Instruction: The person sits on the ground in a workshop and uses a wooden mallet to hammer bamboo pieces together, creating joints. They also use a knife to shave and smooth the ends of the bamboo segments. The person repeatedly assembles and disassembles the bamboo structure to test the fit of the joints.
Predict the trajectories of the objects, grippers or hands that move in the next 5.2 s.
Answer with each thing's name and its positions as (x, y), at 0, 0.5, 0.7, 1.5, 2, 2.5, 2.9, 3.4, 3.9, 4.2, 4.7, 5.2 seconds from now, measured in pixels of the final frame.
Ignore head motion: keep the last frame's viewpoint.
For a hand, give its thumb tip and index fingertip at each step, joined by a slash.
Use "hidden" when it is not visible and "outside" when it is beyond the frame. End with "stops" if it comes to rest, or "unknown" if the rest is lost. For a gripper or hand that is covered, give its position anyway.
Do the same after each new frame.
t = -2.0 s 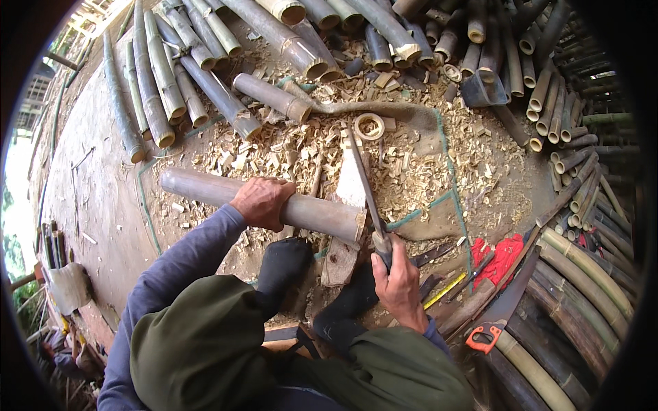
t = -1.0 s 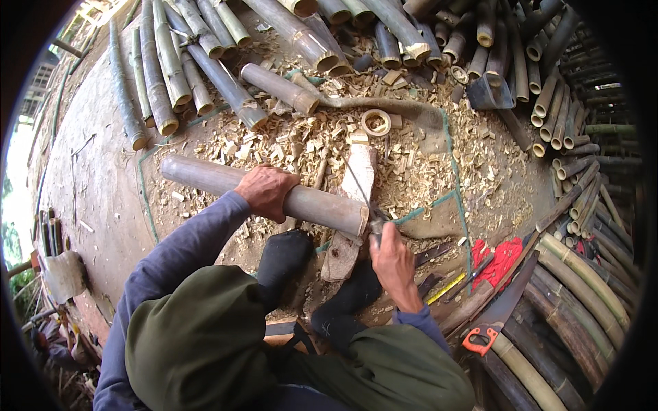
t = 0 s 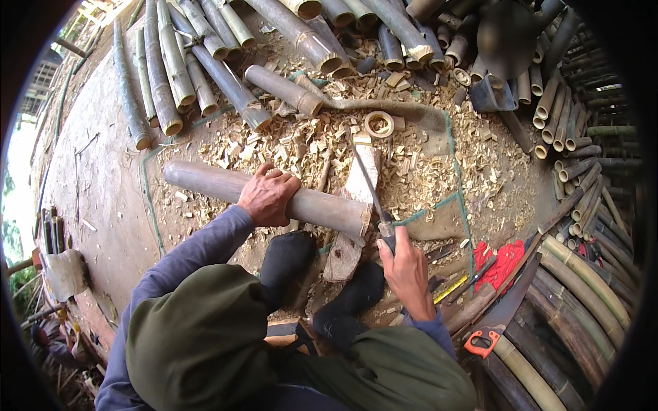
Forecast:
long-bladed machete: (375, 199) (368, 194) (372, 204) (373, 206) (372, 196) (381, 191) (369, 187) (389, 212) (371, 205) (392, 203) (373, 206) (373, 207)
left hand: (282, 211)/(289, 190) (283, 211)/(290, 189) (285, 209)/(292, 189) (287, 211)/(293, 185) (289, 210)/(291, 185) (275, 220)/(283, 190) (274, 215)/(276, 192) (276, 214)/(278, 192) (278, 214)/(281, 190) (278, 213)/(280, 189) stops

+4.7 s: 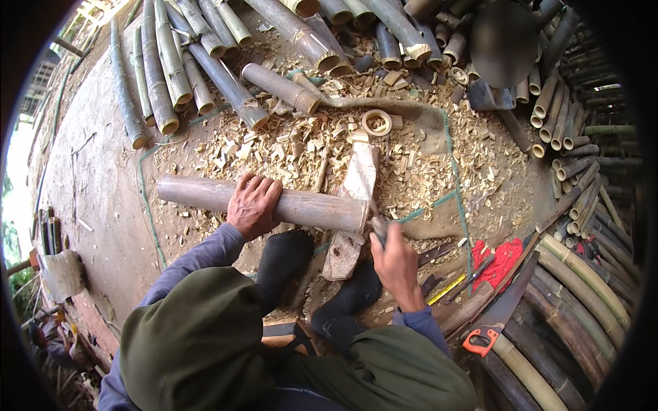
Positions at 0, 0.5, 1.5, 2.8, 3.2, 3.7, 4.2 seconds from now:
long-bladed machete: (370, 204) (371, 205) (371, 201) (372, 203) (376, 201) (365, 192) (384, 189)
left hand: (276, 212)/(278, 186) (274, 206)/(278, 183) (266, 220)/(272, 191) (270, 217)/(271, 189) (275, 212)/(274, 188) (274, 212)/(271, 181) (270, 206)/(270, 181)

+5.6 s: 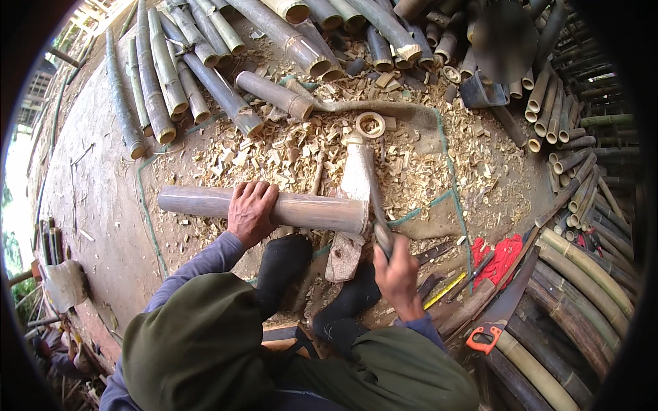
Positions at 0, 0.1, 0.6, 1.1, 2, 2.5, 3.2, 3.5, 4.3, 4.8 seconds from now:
long-bladed machete: (375, 203) (371, 204) (365, 195) (369, 191) (382, 201) (373, 208) (369, 192) (365, 197) (370, 203) (373, 199)

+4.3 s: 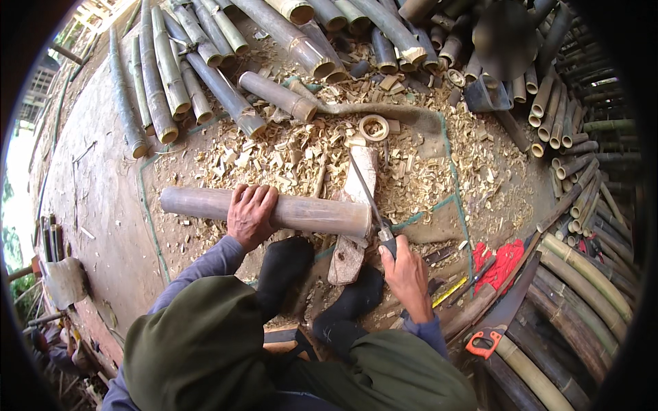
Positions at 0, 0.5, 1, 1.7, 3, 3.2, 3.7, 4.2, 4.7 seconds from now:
left hand: (282, 219)/(276, 190) (273, 228)/(274, 190) (274, 224)/(270, 198) (280, 221)/(274, 195) (274, 221)/(268, 190) (278, 220)/(273, 190) (270, 229)/(272, 197) stops

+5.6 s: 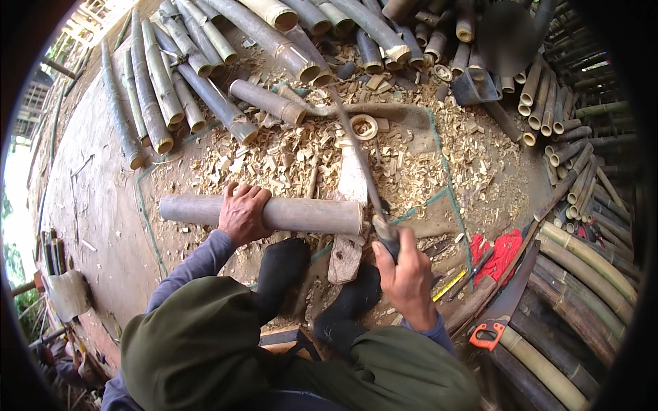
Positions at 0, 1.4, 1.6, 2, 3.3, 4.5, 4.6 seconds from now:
thick brown bamboo tube: (261, 212) (263, 214) (264, 213) (264, 215) (272, 209) (349, 211) (352, 218)
long-bladed machete: (370, 185) (394, 202) (370, 206) (373, 207) (499, 220) stops
pale wooden block: (351, 214) (351, 214) (351, 214) (351, 214) (351, 214) (388, 174) (388, 175)
left hand: (270, 228)/(267, 200) (271, 222)/(267, 194) (270, 221)/(268, 193) (271, 224)/(267, 194) (238, 216)/(239, 190) (344, 240)/(338, 213) (344, 249)/(333, 221)
right hand: (375, 244)/(390, 238) (380, 249)/(395, 239) (379, 239)/(392, 239) (381, 241)/(394, 241) (477, 233)/(491, 237) (416, 212)/(432, 178) (412, 213)/(429, 181)

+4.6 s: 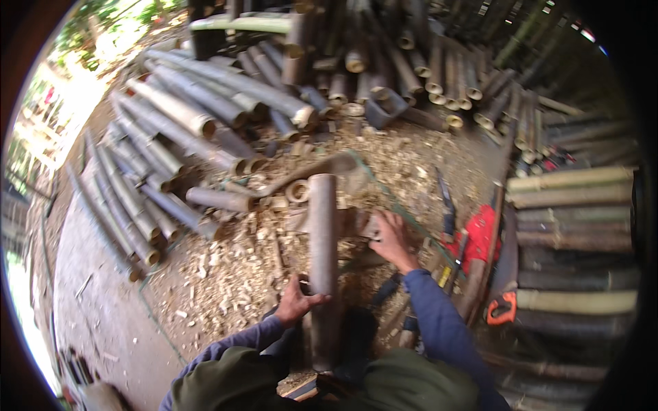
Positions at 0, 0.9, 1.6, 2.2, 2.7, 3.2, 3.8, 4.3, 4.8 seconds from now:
thick brown bamboo tube: (323, 269) (333, 280) (333, 280) (333, 280) (328, 258) (334, 250) (338, 254) (340, 247) (342, 249)
small bamboo ring: (298, 191) (304, 190) (252, 99) hidden hidden hidden hidden hidden hidden
long bamboo measuring stick: (492, 249) (492, 249) (517, 258) (322, 191) (285, 233) (316, 256) (321, 255) stops
short knife with black-wrapped handle: (409, 327) (409, 327) (409, 327) (409, 327) (409, 327) (409, 327) (413, 312) (426, 304) (388, 281)
left hand: (324, 297)/(307, 278) (308, 200)/(298, 191) (247, 107)/(230, 92) (351, 208)/(341, 190) (301, 252)/(294, 245) (325, 276)/(314, 266) (335, 283)/(315, 276) (337, 284)/(316, 269) (338, 283)/(321, 279)
right hand: (373, 242)/(375, 209) (401, 289)/(407, 279) (486, 307)/(482, 309) (362, 290)/(356, 290) (316, 274)/(338, 258) (357, 261)/(374, 249) (406, 311)/(422, 303) (428, 301)/(437, 289) (391, 275)/(387, 273)

